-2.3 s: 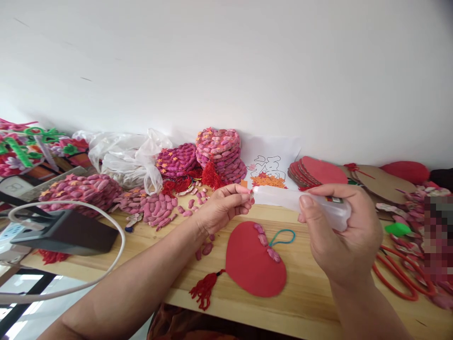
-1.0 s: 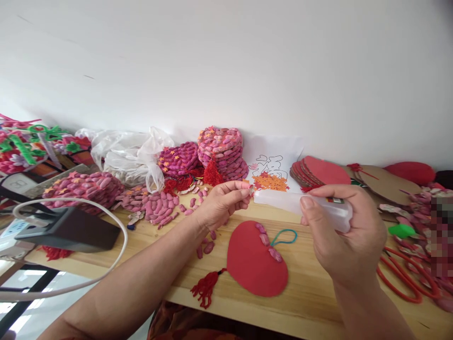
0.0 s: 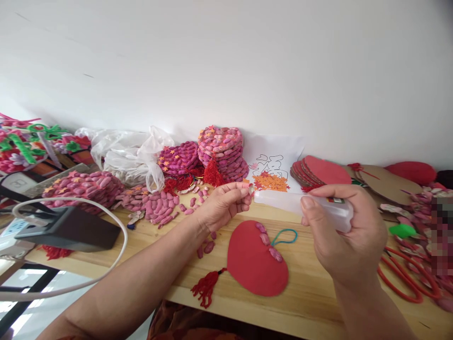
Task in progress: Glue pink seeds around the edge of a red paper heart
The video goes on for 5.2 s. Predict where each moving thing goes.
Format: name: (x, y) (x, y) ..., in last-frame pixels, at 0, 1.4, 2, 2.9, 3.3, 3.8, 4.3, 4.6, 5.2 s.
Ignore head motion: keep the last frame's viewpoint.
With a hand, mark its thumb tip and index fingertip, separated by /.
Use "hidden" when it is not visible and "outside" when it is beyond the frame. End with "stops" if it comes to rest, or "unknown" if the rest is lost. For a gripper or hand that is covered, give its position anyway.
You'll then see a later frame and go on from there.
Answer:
translucent white glue bottle: (303, 205) (313, 188) (352, 179) (325, 172) stops
pink seed: (252, 189) (255, 193) (265, 214) (288, 276) stops
left hand: (253, 188)/(248, 190) (257, 194)/(252, 194) (267, 218)/(263, 213) (291, 272)/(287, 274) (288, 270)/(286, 275) (289, 268)/(285, 273) (290, 270)/(287, 276) stops
right hand: (303, 198)/(314, 195) (321, 176)/(310, 185) (331, 183)/(325, 187) (333, 181)/(326, 190) (348, 173)/(328, 191) (343, 173)/(327, 189) stops

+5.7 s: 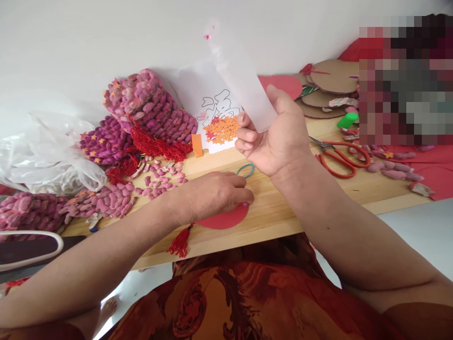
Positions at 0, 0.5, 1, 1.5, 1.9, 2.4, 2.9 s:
translucent white glue bottle: (241, 79) (242, 81) (242, 83) (242, 85) (246, 93) (247, 101) (249, 104)
left hand: (244, 201)/(250, 205) (238, 198)/(253, 200) (229, 208)/(250, 200) (233, 211)/(250, 200) stops
right hand: (267, 75)/(256, 101) (268, 78)/(255, 102) (275, 73)/(253, 103) (274, 70)/(251, 104) (264, 84)/(249, 104) (261, 92)/(243, 105) (257, 100)/(244, 107)

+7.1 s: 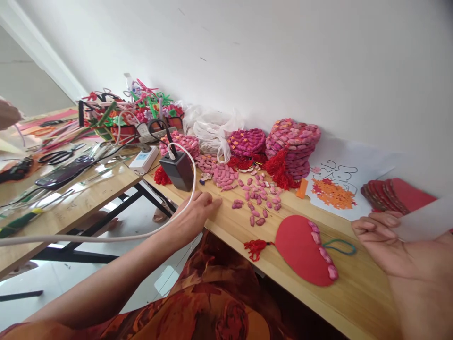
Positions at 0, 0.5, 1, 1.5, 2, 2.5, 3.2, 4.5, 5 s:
translucent white glue bottle: (429, 220) (435, 225) (435, 223) (420, 210) (399, 204) (397, 209) (384, 211) (384, 215) (381, 215)
pink seed: (237, 204) (240, 203) (240, 206) (241, 205) (255, 208) (323, 182) (315, 193) (317, 189) (320, 189)
left hand: (203, 208)/(222, 202) (238, 206)/(240, 207) (237, 206)/(237, 209) (235, 206)/(237, 208) (249, 208)/(251, 207) (326, 186)/(312, 184) (318, 197)/(309, 193) (324, 193)/(309, 190) (327, 194)/(311, 192)
right hand: (415, 221)/(415, 227) (432, 220)/(432, 228) (428, 220)/(417, 218) (433, 209)/(407, 208) (420, 205)/(400, 205) (430, 207)/(414, 211) (418, 203)/(401, 213) (397, 211)/(397, 215) (395, 210)/(393, 214)

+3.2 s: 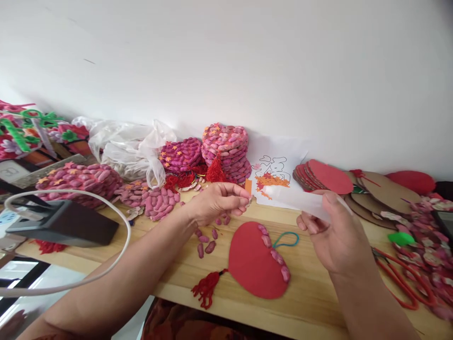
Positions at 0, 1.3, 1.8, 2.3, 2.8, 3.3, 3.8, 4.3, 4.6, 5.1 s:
translucent white glue bottle: (304, 201) (305, 207) (303, 207) (300, 208) (295, 212) (298, 207) (296, 205) (295, 207) (293, 211) (292, 212)
pink seed: (250, 199) (250, 196) (251, 196) (250, 193) (250, 191) (250, 192) (250, 194) (250, 193) stops
left hand: (253, 204)/(246, 199) (255, 199)/(246, 196) (256, 201)/(247, 198) (252, 194)/(244, 192) (253, 193)/(244, 192) (253, 194)/(246, 190) (254, 196)/(247, 194) (254, 196)/(248, 195) (254, 193)/(246, 192) (255, 193)/(246, 192)
right hand: (323, 189)/(316, 198) (311, 201)/(313, 202) (310, 201)/(311, 202) (305, 204)/(308, 203) (292, 211)/(303, 207) (303, 202)/(306, 203) (306, 199)/(304, 201) (302, 201)/(302, 203) (298, 207)/(303, 208) (295, 209)/(302, 209)

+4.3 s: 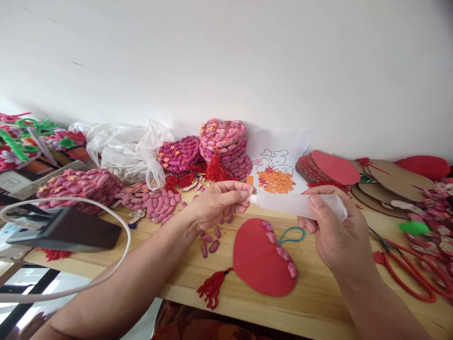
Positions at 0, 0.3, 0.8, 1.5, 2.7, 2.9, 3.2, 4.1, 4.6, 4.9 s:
translucent white glue bottle: (299, 203) (298, 207) (297, 209) (299, 193) (292, 196) stops
pink seed: (251, 191) (249, 189) (249, 188) (254, 219) stops
left hand: (255, 194)/(249, 192) (256, 191)/(247, 190) (256, 190)/(247, 190) (250, 223)/(259, 223) (252, 220)/(259, 219) (252, 221)/(259, 220) (251, 220)/(259, 218) (254, 220)/(261, 222) stops
right hand: (307, 197)/(307, 199) (302, 203)/(308, 204) (300, 205)/(307, 205) (317, 180)/(313, 197) (311, 183)/(306, 198) (312, 181)/(307, 198) (313, 181)/(305, 196) (316, 180)/(306, 197) (312, 181)/(305, 197) (311, 181)/(304, 197)

